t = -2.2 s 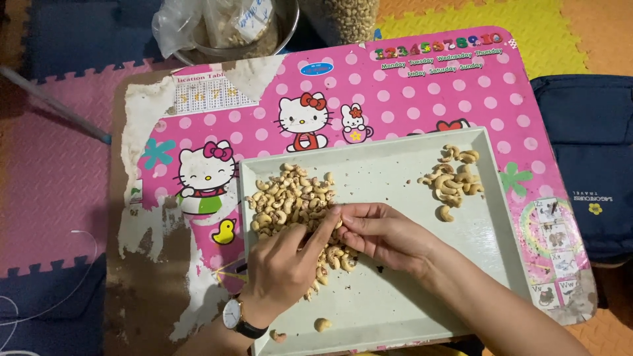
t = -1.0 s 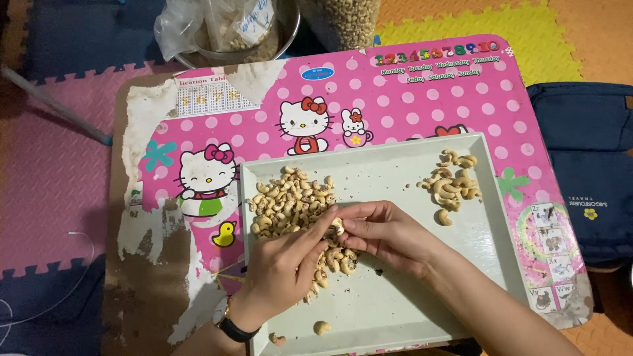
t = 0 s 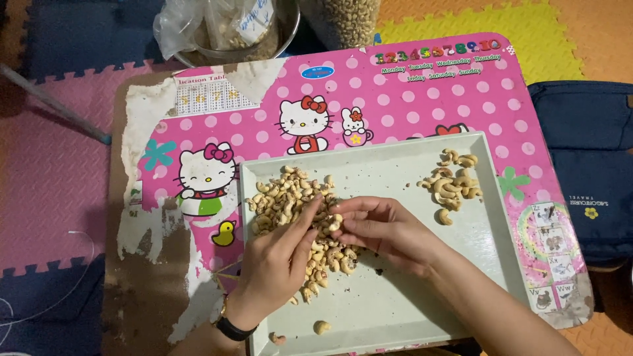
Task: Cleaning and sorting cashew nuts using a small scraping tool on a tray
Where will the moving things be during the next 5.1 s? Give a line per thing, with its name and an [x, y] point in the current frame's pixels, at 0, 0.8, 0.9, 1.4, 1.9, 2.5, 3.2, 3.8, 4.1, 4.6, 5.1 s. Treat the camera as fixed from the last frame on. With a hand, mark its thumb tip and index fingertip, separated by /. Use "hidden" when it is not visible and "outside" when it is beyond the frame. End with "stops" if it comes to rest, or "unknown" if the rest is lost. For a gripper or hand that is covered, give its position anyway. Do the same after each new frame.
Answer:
left hand: [310, 233]/[318, 196] [318, 239]/[327, 202] stops
right hand: [350, 225]/[335, 212] [347, 227]/[342, 215] [344, 233]/[341, 220] [342, 238]/[336, 221] [340, 238]/[337, 223] [338, 237]/[335, 216] [339, 238]/[334, 221] [338, 237]/[336, 222] [337, 242]/[336, 225] [336, 242]/[333, 223] [339, 236]/[334, 221]

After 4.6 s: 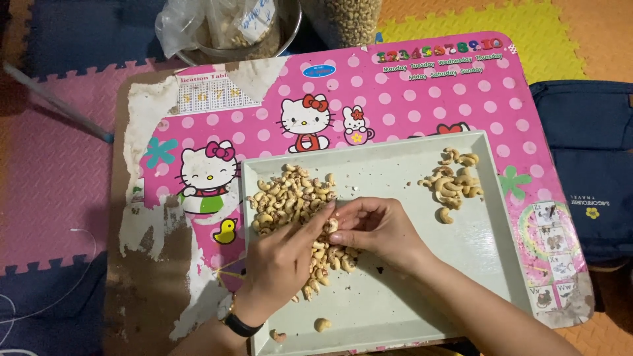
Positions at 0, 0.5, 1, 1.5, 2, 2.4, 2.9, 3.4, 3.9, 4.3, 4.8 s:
thin black scraping knife: [287, 245] [281, 242] [283, 241] [284, 242] [282, 244] [275, 254] [247, 214] [273, 197] [294, 236] stops
cashew nut: [332, 224] [333, 225] [333, 224] [334, 225] [334, 226] [363, 202] [434, 192] hidden hidden hidden hidden
left hand: [304, 234]/[329, 205] [309, 232]/[330, 203] [311, 234]/[323, 197] [316, 235]/[333, 199] [315, 233]/[329, 202] [310, 247]/[309, 244] [281, 201]/[294, 184] [295, 184]/[302, 180] [337, 214]/[325, 200] [324, 222]/[339, 191] [321, 226]/[345, 196]
right hand: [336, 241]/[333, 221] [340, 235]/[335, 220] [345, 231]/[331, 214] [343, 231]/[332, 220] [344, 232]/[332, 221] [373, 226]/[363, 197] [439, 210]/[435, 187] [359, 220]/[351, 202] [351, 211]/[339, 203] [357, 212]/[344, 208] [357, 214]/[342, 208]

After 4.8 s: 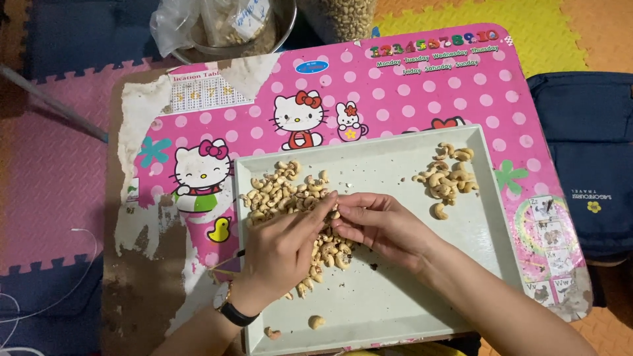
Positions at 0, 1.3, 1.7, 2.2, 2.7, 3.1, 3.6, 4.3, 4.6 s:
right hand: [347, 211]/[333, 205] [345, 217]/[334, 208] [344, 220]/[337, 212] [343, 222]/[336, 214] [341, 225]/[336, 216] [344, 221]/[336, 216] [345, 221]/[336, 213] [350, 218]/[333, 205] [349, 216]/[333, 203]

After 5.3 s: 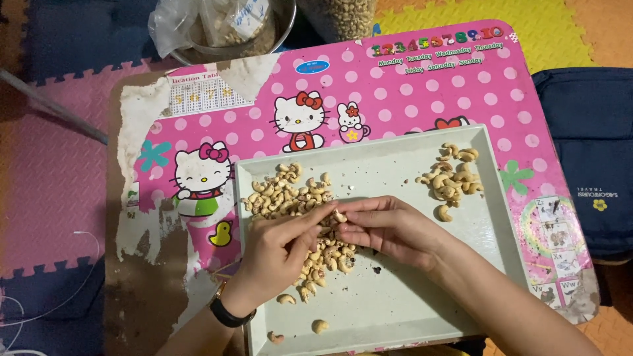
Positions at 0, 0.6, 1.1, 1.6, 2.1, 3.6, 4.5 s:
thin black scraping knife: [287, 239] [286, 239] [282, 234] [282, 237] [284, 242] [274, 242] [286, 246]
cashew nut: [339, 217] [338, 219] [338, 219] [339, 219] [344, 219] [353, 200] [337, 217]
left hand: [309, 232]/[333, 201] [307, 232]/[333, 203] [302, 226]/[331, 203] [299, 227]/[335, 203] [309, 227]/[334, 208] [303, 227]/[301, 225] [313, 237]/[329, 208]
right hand: [352, 217]/[334, 210] [351, 220]/[335, 213] [351, 218]/[335, 215] [351, 218]/[334, 213] [356, 220]/[342, 214] [360, 203]/[351, 193] [348, 226]/[338, 214]

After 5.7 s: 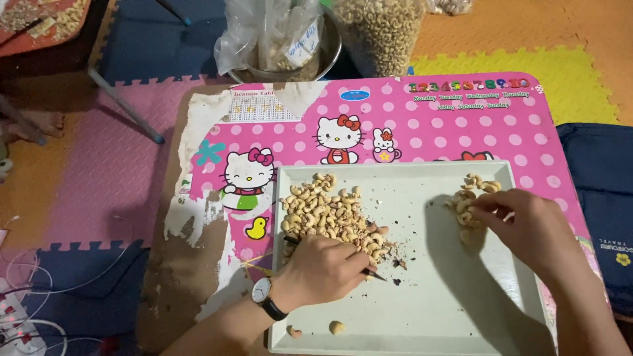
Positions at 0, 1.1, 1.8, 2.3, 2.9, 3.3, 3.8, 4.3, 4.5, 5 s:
thin black scraping knife: [335, 259] [339, 289] [336, 240] [331, 238] stops
left hand: [364, 265]/[355, 267] [362, 287]/[384, 289] [357, 243]/[375, 210] [350, 239]/[376, 208] [347, 231]/[376, 208] [347, 236]/[377, 210] [348, 234]/[382, 213] [347, 242]/[380, 216] [348, 234]/[381, 216] [349, 232]/[379, 214]
right hand: [484, 218]/[481, 205] [297, 182]/[295, 185] [389, 226]/[374, 214] [384, 231]/[373, 227] [384, 230]/[377, 227] [386, 231]/[370, 224] [387, 234]/[375, 229] stops

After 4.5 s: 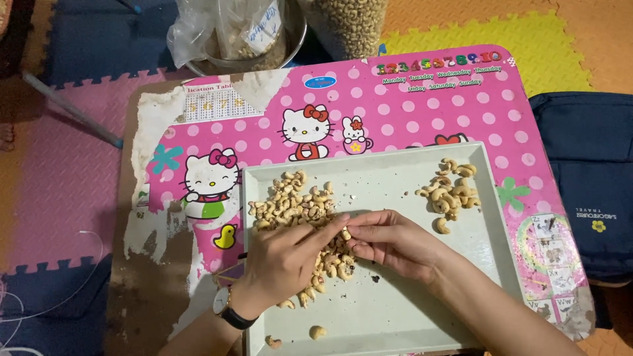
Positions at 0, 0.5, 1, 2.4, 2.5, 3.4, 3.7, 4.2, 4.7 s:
thin black scraping knife: [292, 241] [292, 240] [291, 239] [292, 244] [292, 244] [290, 261] [296, 269] [294, 270] [286, 257]
cashew nut: [346, 233] [346, 232] [348, 214] [406, 200] hidden hidden hidden hidden hidden
left hand: [312, 237]/[344, 215] [314, 235]/[342, 213] [330, 239]/[331, 221] [326, 242]/[337, 226] [327, 242]/[337, 226] [325, 264]/[330, 256] [332, 277]/[335, 267] [330, 273]/[335, 266] [321, 265]/[323, 254]
right hand: [356, 231]/[345, 228] [355, 231]/[343, 227] [362, 234]/[351, 213] [413, 215]/[406, 204] [403, 214]/[396, 202] [341, 239]/[321, 219] [312, 246]/[306, 238] [315, 254]/[315, 249] [336, 238]/[329, 232]

